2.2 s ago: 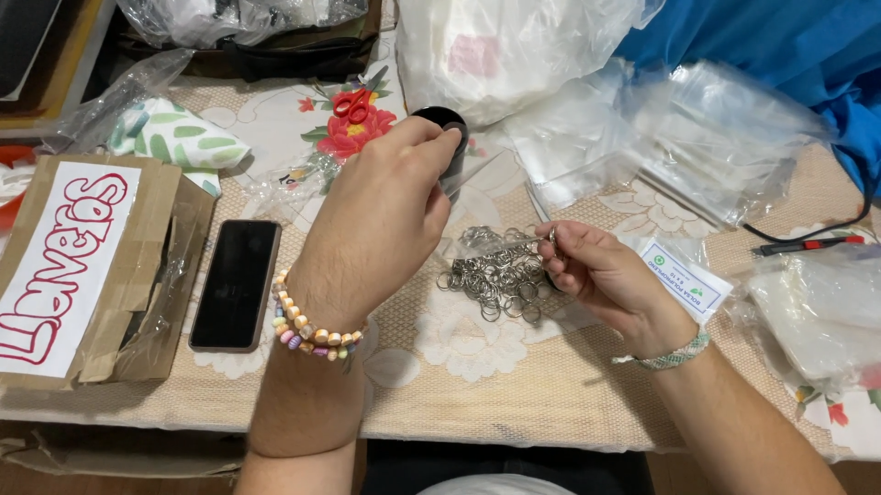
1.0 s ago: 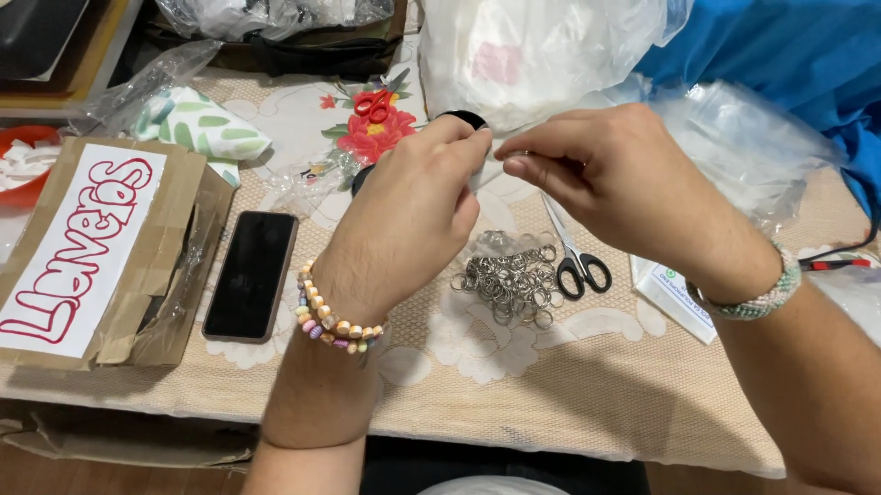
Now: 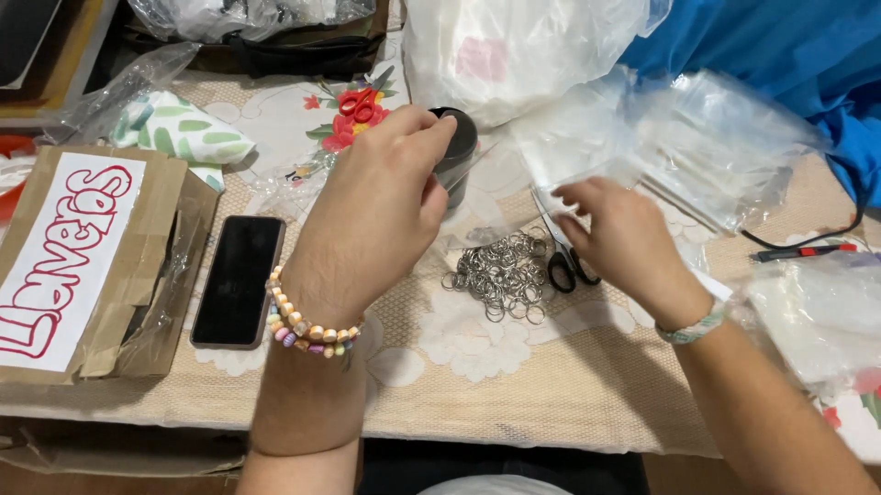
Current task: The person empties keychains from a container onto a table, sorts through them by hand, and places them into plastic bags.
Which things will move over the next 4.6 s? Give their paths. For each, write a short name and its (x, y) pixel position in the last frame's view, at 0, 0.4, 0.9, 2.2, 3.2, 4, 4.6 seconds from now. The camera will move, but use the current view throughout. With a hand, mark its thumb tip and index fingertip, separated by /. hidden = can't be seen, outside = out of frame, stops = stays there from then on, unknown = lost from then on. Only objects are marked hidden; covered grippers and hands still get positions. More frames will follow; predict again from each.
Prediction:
black-handled scissors: (559, 245) (582, 235) (573, 239) stops
left hand: (431, 177)/(457, 127) (430, 178)/(453, 124) (424, 176)/(447, 122) (433, 180)/(455, 137) (429, 181)/(449, 124) (425, 183)/(445, 129) (443, 184)/(459, 155)
right hand: (551, 218)/(553, 201) (594, 238)/(587, 222) (534, 252)/(534, 241) (494, 304)/(496, 243) (550, 198)/(554, 216) (548, 214)/(522, 229) (602, 148)/(599, 189)

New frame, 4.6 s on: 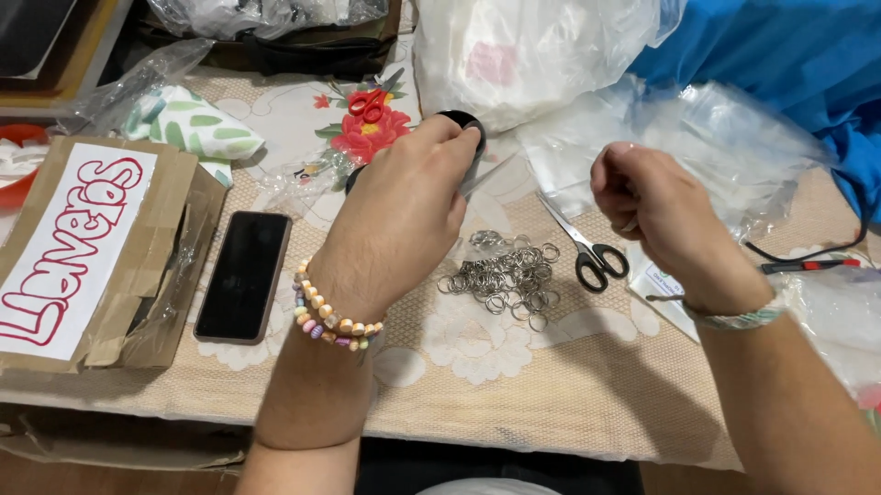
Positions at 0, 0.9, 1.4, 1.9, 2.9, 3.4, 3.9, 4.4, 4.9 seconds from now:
left hand: (452, 185)/(469, 157) (448, 179)/(458, 173) (452, 181)/(472, 148) (448, 180)/(469, 155) (446, 181)/(453, 189) (449, 179)/(454, 170) (441, 180)/(457, 165) (446, 184)/(468, 144) (452, 180)/(467, 157)
right hand: (611, 154)/(606, 195) (605, 159)/(604, 145) (534, 259)/(523, 234) (556, 228)/(539, 221) (602, 154)/(571, 145) (501, 126)/(469, 129) (573, 226)/(556, 205) (582, 226)/(575, 221) (529, 185)/(523, 183)

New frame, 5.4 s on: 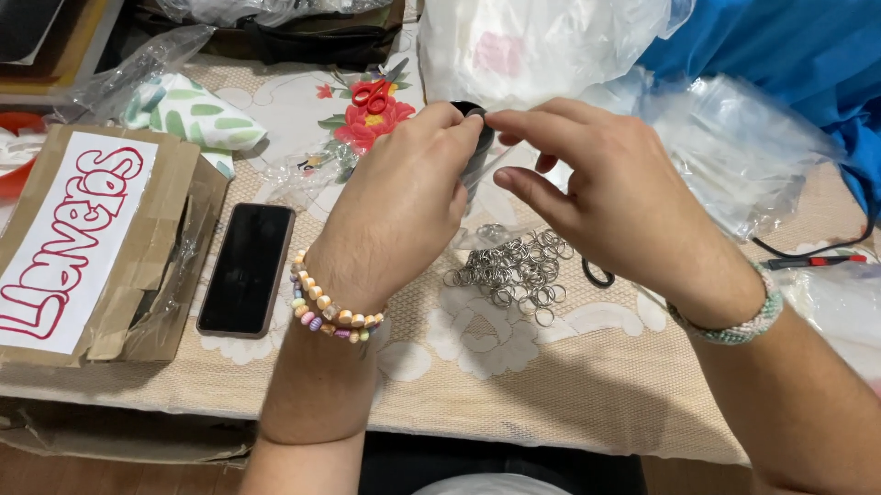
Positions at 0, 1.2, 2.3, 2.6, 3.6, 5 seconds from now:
right hand: (497, 176)/(483, 124) (574, 225)/(570, 228) (572, 253)/(575, 243) (561, 305)/(560, 296) (547, 313)/(555, 309) (600, 279)/(595, 288)

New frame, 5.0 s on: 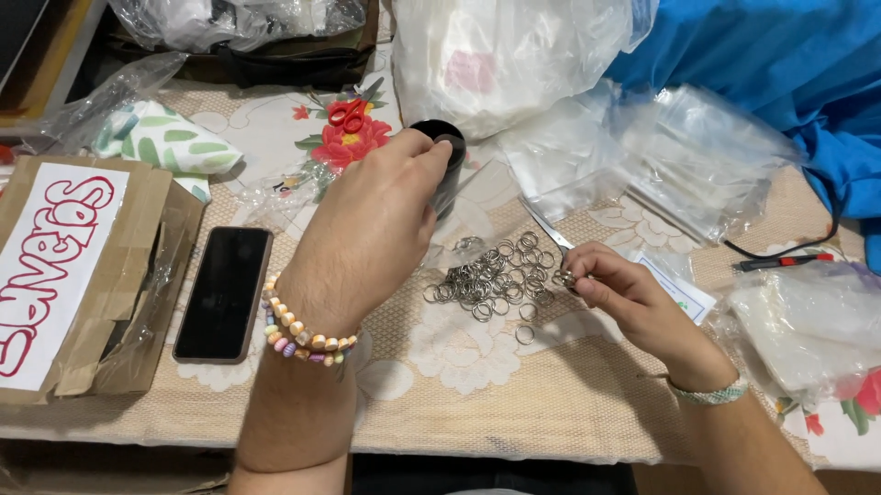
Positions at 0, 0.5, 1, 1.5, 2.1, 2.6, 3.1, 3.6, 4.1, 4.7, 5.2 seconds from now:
left hand: (428, 196)/(445, 148) (433, 191)/(444, 163) (433, 187)/(444, 169) (426, 190)/(447, 151) (428, 194)/(447, 148) (426, 200)/(444, 153) (429, 189)/(440, 179) (427, 192)/(440, 173) (432, 196)/(450, 157) (431, 191)/(442, 197) (421, 196)/(448, 189)
right hand: (577, 284)/(573, 293) (483, 202)/(485, 195) (473, 197)/(471, 184) (552, 312)/(550, 297) (532, 303)/(534, 293) (575, 264)/(559, 262) (535, 232)/(525, 228) (559, 260)/(552, 245) (551, 309)/(553, 303) (528, 241)/(536, 233) (469, 205)/(474, 202)

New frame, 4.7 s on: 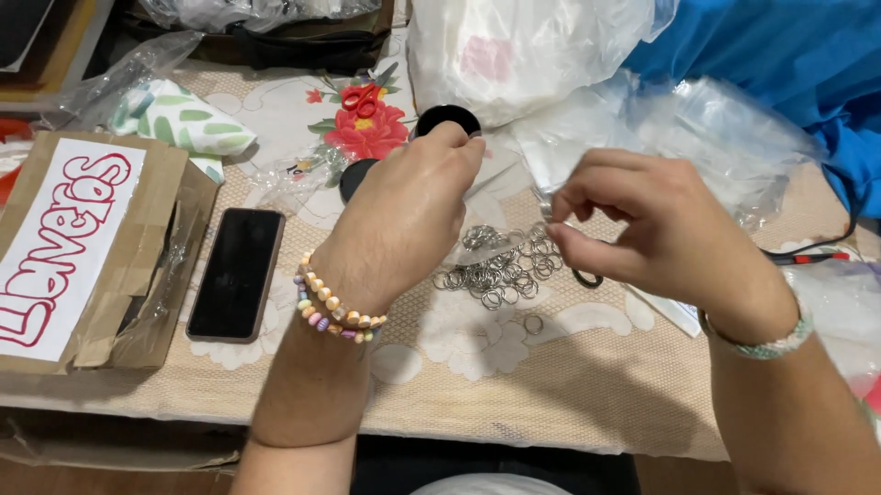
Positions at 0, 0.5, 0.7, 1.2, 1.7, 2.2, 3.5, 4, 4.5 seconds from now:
metal key ring: (533, 323) (533, 323) (533, 323) (535, 319) (479, 213) hidden hidden hidden hidden
left hand: (448, 180)/(459, 187) (438, 185)/(465, 179) (441, 188)/(459, 185) (444, 192)/(470, 169) (447, 187)/(462, 186) (441, 185)/(463, 182) (450, 187)/(475, 173) (456, 186)/(482, 170) (446, 189)/(476, 177)
right hand: (546, 233)/(555, 225) (487, 195)/(492, 192) (528, 213)/(526, 200) (535, 337)/(535, 328) (507, 205)/(500, 187) (540, 282)/(531, 267) (567, 268)/(569, 259) (552, 270)/(562, 277) (564, 212)/(568, 203)

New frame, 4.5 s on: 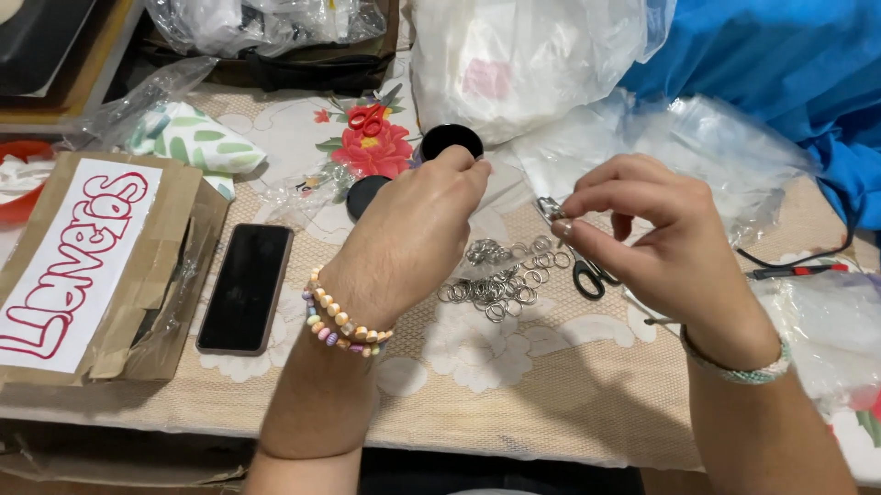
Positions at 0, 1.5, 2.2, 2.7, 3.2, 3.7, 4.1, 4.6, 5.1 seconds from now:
right hand: (558, 227)/(561, 218) (535, 197)/(547, 178) (545, 269)/(547, 268) (575, 214)/(579, 223) (516, 195)/(525, 192) (541, 203)/(536, 190) (551, 274)/(551, 260) (553, 244)/(557, 240) (545, 257)/(544, 258)

